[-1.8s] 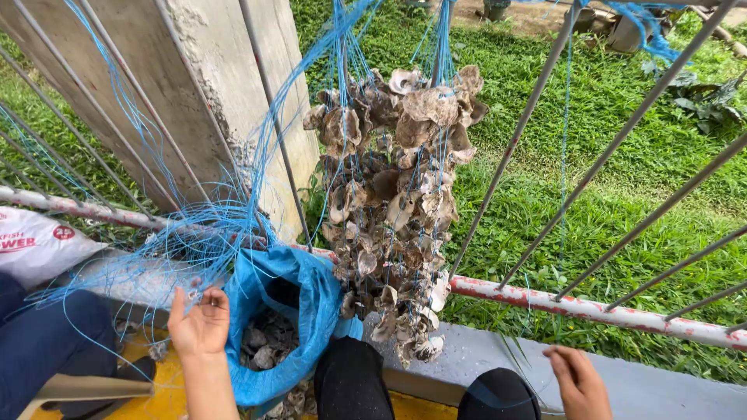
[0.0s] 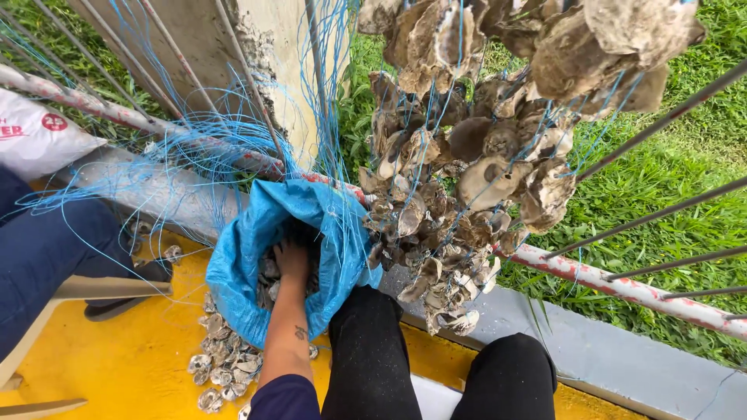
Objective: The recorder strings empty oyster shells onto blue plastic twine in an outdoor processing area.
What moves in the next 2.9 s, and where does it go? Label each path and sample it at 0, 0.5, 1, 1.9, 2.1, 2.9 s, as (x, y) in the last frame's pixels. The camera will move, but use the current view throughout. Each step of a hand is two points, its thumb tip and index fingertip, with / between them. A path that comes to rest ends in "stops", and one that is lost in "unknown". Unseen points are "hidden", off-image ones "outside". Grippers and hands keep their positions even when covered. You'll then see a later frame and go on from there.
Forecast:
white oblong oyster shell: hidden (289, 231) (297, 212) (576, 299) (568, 300) (579, 322)
strand of blue plastic twine: hidden hidden (587, 184) (598, 307) (588, 300) (541, 289)
left hand: (310, 244)/(302, 223) (287, 236)/(279, 231) (278, 219)/(279, 212) (551, 286)/(543, 260) (551, 274)/(546, 253) (574, 299)/(570, 264)

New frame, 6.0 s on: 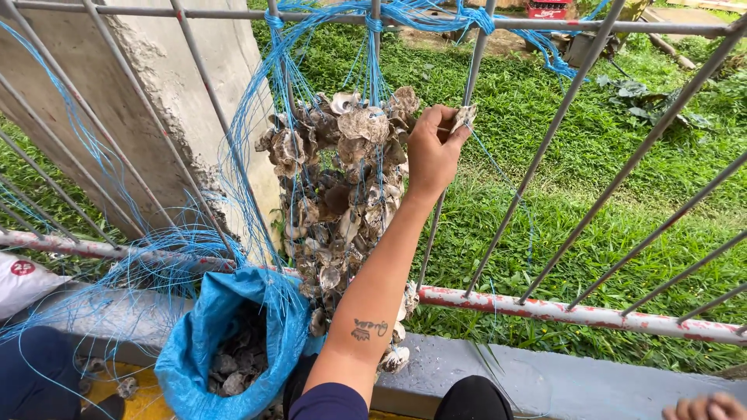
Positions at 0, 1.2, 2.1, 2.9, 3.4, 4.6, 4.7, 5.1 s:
white oblong oyster shell: (463, 118) (472, 90) (469, 104) (462, 108) (463, 110) (462, 137) (464, 139) (454, 130)
strand of blue plastic twine: (519, 204) (506, 147) (499, 143) (454, 168) (469, 185) (456, 191) (459, 192) (443, 204)
left hand: (470, 126)/(463, 120) (477, 99)/(473, 89) (485, 105)/(477, 98) (471, 102)/(462, 98) (471, 102)/(464, 99) (465, 127)/(458, 126) (466, 126)/(457, 126) (454, 117)/(448, 116)
right hand: (744, 388)/(739, 385) (487, 74)/(478, 73) (481, 74)/(493, 76) (469, 230)/(468, 229) (454, 390)/(454, 384) (465, 235)/(451, 231) (464, 239)/(453, 237) (452, 262)/(443, 259)

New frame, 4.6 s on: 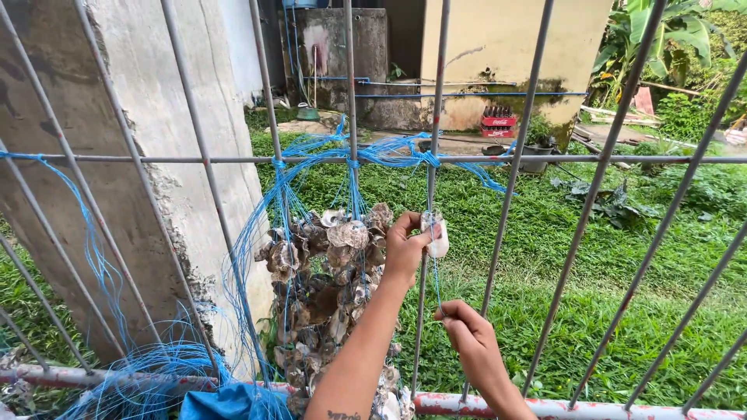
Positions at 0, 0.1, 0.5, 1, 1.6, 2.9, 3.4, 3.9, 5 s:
strand of blue plastic twine: (437, 280) (439, 281) (426, 293) (425, 306) (426, 315) (480, 332) (452, 335) (485, 391) (464, 364)
left hand: (438, 226)/(431, 226) (438, 226)/(431, 226) (427, 219)/(423, 218) (435, 232)/(430, 230) (439, 266)/(431, 242) (407, 329)/(413, 335) (395, 357)/(404, 352) outside outside
right hand: (449, 320)/(436, 317) (449, 324)/(438, 323) (440, 347)/(432, 344) (434, 368)/(427, 364) (441, 360)/(435, 357) (626, 311)/(623, 307) unknown

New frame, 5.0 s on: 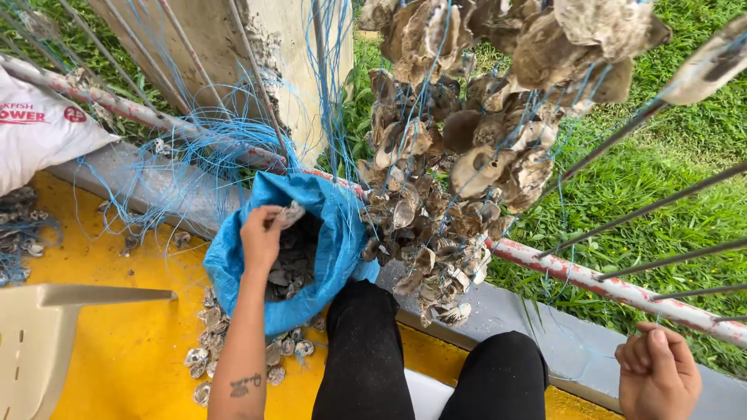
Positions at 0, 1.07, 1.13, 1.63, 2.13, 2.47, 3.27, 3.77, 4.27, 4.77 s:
curved gray-brown oyster shell: (289, 215) (613, 229) (634, 233) (677, 247) (709, 249) (671, 226) (574, 210) (595, 220) (607, 197) (617, 175)
strand of blue plastic twine: (564, 228) (638, 297) (644, 295) (657, 299) (706, 327) (668, 214) (637, 158) (622, 133) outside (685, 126)
left hand: (284, 220)/(284, 216) (563, 210)/(567, 200) (584, 217)/(588, 209) (623, 226)/(621, 215) (654, 216)/(658, 208) (700, 253)/(714, 192) (585, 219)/(583, 203) (608, 209)/(608, 196) (618, 192)/(612, 150) (630, 176)/(634, 153)
right hand: (660, 337)/(643, 339) (717, 266)/(714, 254) (715, 253)/(715, 241) (708, 244)/(709, 238) outside (718, 215)/(701, 217) unknown

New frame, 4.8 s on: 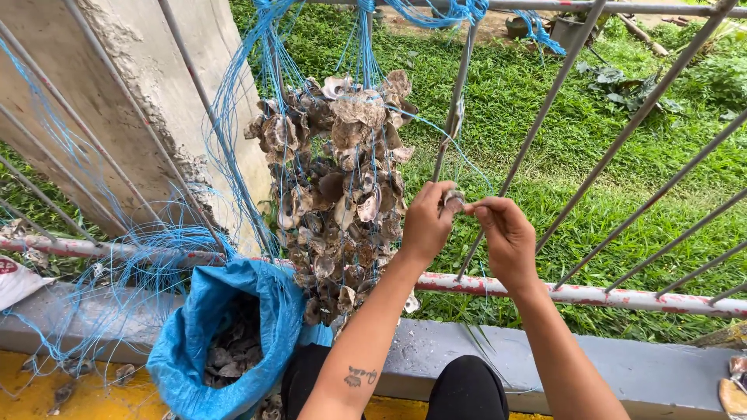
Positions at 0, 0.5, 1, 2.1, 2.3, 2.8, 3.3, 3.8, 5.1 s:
strand of blue plastic twine: (467, 163) (430, 173) (468, 159) (462, 173) (460, 172) (468, 174) (455, 204) (445, 235) (449, 259)
right hand: (478, 212)/(475, 207) (460, 215)/(461, 211) (481, 201)/(481, 192) (471, 183)/(462, 173) (475, 183)/(465, 176) (472, 197)/(468, 196) (453, 241)/(456, 232) (453, 282)/(446, 271) (454, 305)/(445, 308)

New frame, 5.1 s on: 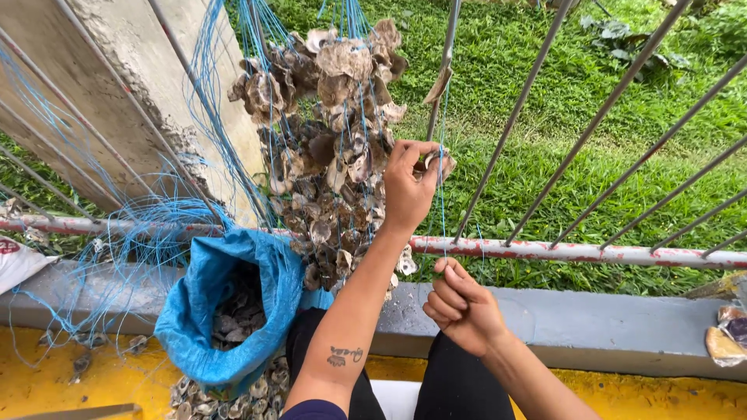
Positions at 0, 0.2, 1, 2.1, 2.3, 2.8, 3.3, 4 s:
curved gray-brown oyster shell: (438, 166) (437, 165) (431, 173) hidden hidden hidden hidden (401, 144)
strand of blue plastic twine: (444, 222) (440, 226) (431, 243) (467, 249) (464, 244) (419, 259) (422, 263) (424, 267)
left hand: (440, 160)/(438, 148) (443, 160)/(440, 148) (434, 172)/(428, 153) (390, 226)/(386, 222) (373, 263)/(375, 252) (241, 321)/(242, 319) (263, 321)/(260, 312) (273, 293)/(260, 277)
right hand: (450, 268)/(440, 271) (447, 279)/(435, 283) (435, 290)/(425, 295) (572, 253)/(566, 263) (559, 245)/(547, 250) (488, 263)/(483, 270) (479, 271)/(474, 276) (482, 278)/(476, 277)

